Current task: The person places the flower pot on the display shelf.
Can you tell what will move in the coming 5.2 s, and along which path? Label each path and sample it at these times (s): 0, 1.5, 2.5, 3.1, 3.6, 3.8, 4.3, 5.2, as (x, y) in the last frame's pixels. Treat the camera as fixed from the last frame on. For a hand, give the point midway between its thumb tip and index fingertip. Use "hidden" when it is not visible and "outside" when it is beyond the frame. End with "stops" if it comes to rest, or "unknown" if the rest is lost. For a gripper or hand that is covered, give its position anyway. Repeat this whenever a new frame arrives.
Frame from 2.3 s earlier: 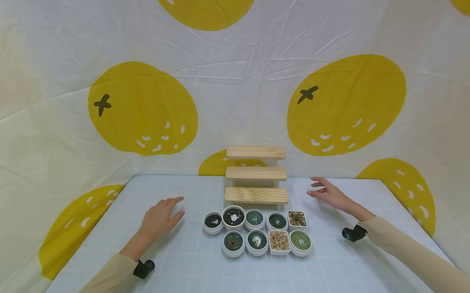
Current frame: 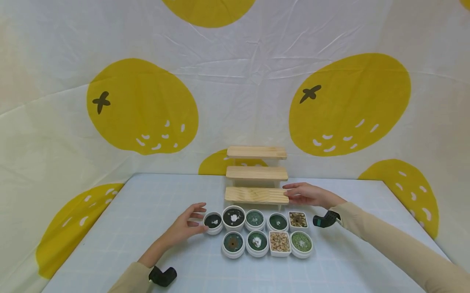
small round white pot with dark filling: (213, 223) (213, 223) (212, 220) (209, 209) (214, 198) (217, 195) (227, 188) (249, 173)
left hand: (206, 217) (212, 226) (212, 222) (208, 210) (213, 199) (217, 196) (227, 187) (249, 174)

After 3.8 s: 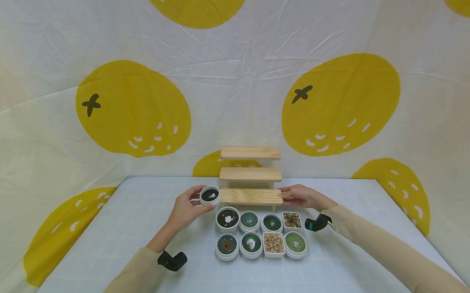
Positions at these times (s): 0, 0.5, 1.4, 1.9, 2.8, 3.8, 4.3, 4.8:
small round white pot with dark filling: (210, 197) (221, 189) (242, 174) (252, 164) (265, 148) (271, 146) stops
left hand: (210, 198) (220, 189) (242, 175) (253, 165) (267, 148) (271, 146) stops

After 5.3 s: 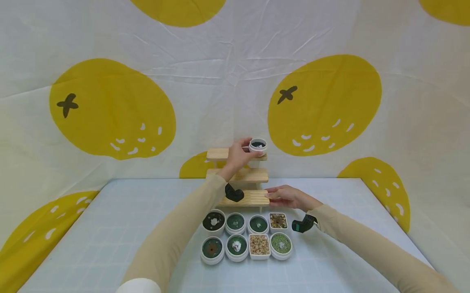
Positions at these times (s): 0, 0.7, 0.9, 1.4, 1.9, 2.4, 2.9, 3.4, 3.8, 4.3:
left hand: (257, 146) (250, 148) (248, 148) (241, 154) (229, 167) (219, 181) (210, 198) (205, 213) (207, 218) (209, 220)

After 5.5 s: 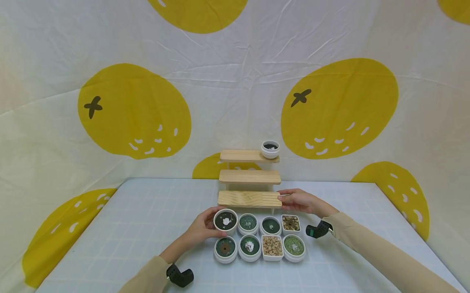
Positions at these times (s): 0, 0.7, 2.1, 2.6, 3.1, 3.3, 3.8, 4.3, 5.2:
tall white pot with dark filling: (225, 221) (222, 221) (226, 207) (235, 196) (241, 187) (243, 183) (247, 174) (248, 160) (250, 146)
left hand: (225, 223) (222, 223) (224, 206) (233, 193) (241, 183) (242, 180) (245, 171) (246, 157) (249, 142)

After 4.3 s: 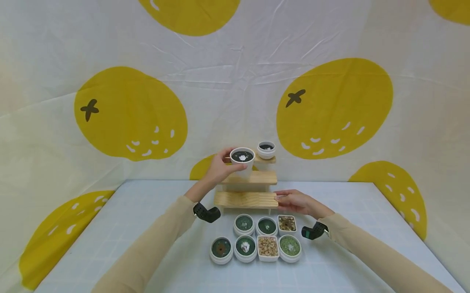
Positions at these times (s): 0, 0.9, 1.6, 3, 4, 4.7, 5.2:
tall white pot with dark filling: (242, 160) (245, 147) (244, 148) (247, 147) stops
left hand: (241, 158) (245, 143) (244, 144) (246, 143) (238, 148) (236, 162) (232, 179)

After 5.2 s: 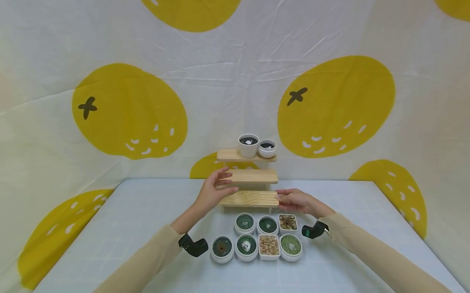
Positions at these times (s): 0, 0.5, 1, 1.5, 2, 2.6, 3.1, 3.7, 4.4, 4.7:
left hand: (233, 179) (218, 197) (209, 214) (217, 236) (221, 245) (224, 248) (221, 251) (221, 253) (219, 254) (219, 250)

